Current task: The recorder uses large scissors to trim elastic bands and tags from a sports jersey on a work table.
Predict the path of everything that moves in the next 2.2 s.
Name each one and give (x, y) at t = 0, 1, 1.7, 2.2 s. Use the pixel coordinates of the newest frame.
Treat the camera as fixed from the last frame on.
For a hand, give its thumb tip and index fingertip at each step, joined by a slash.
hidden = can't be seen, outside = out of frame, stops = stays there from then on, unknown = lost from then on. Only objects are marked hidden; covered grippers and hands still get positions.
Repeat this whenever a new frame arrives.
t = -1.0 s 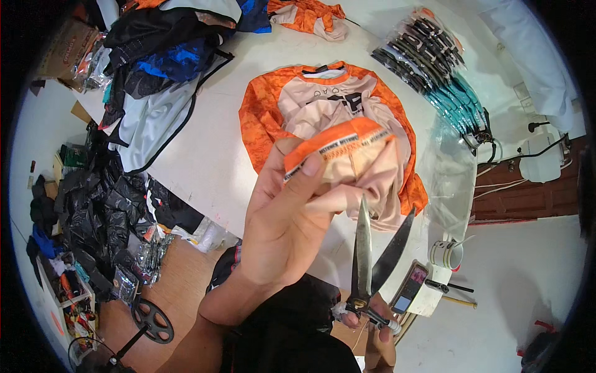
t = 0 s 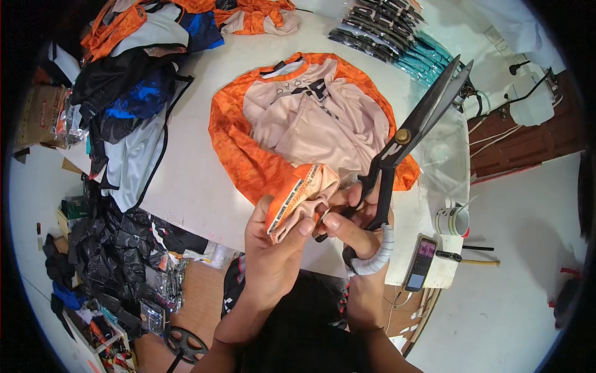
large black scissors: (400, 142) (393, 160) (380, 166) (331, 192)
orange and beige long-sleeve jersey: (312, 131) (319, 138) (308, 136) (291, 137)
left hand: (303, 222)/(294, 191) (302, 223)/(285, 235) (214, 195)/(204, 184) (240, 167)/(233, 162)
right hand: (325, 222)/(352, 201) (334, 241)/(356, 219) (345, 226)/(359, 222) (317, 252)/(332, 250)

